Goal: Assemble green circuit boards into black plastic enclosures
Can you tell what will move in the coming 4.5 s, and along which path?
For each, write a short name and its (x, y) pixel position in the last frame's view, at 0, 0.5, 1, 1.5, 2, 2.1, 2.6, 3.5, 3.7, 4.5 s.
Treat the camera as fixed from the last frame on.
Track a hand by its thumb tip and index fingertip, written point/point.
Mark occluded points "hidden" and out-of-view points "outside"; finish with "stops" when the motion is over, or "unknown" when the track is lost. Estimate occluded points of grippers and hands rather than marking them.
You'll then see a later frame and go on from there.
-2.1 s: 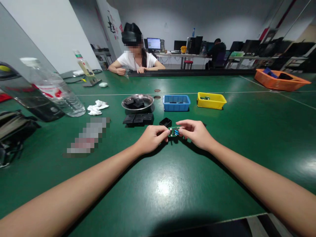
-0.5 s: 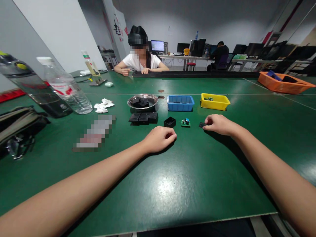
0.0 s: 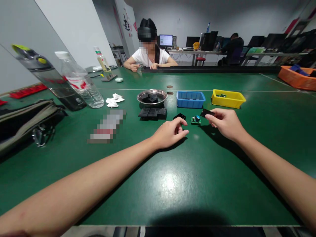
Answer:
flat black plastic enclosure lid: (207, 114) (191, 129) (191, 128) (192, 129) (192, 128) (191, 127) (188, 128) (190, 125) stops
left hand: (188, 133)/(186, 128) (191, 137)/(188, 128) (190, 135)/(191, 125) (190, 136)/(190, 126) (190, 135)/(191, 124) (190, 134)/(191, 124) (190, 134)/(192, 125) (187, 130)/(189, 119) (187, 130)/(189, 121) (188, 131)/(189, 123)
right hand: (205, 116)/(208, 121) (189, 130)/(198, 139) (190, 127)/(198, 140) (191, 129)/(197, 141) (191, 128)/(197, 139) (191, 128)/(198, 139) (190, 130)/(193, 142) (193, 128)/(196, 135) (193, 128)/(196, 134) (195, 130)/(195, 132)

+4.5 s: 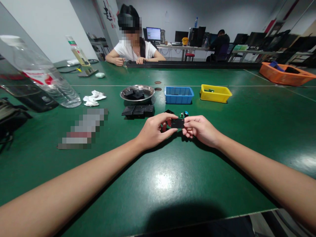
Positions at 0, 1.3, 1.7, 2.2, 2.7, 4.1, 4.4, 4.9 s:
left hand: (177, 129)/(178, 120) (178, 131)/(178, 122) (178, 132)/(177, 122) (178, 132)/(178, 123) (178, 132)/(178, 123) (177, 132)/(175, 124) (175, 130)/(171, 129) (178, 131)/(172, 134)

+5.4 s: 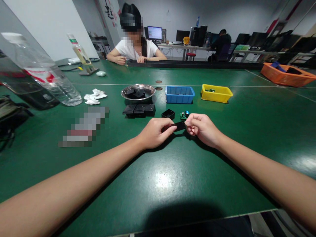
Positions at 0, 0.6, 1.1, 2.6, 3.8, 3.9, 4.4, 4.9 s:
left hand: (176, 128)/(173, 133) (175, 126)/(173, 129) (173, 125)/(171, 127) (175, 125)/(171, 127) (178, 131)/(176, 122) stops
right hand: (186, 124)/(189, 125) (185, 124)/(188, 123) (183, 127)/(185, 125) (181, 125)/(183, 123) (183, 125)/(183, 121) (183, 126)/(183, 123) stops

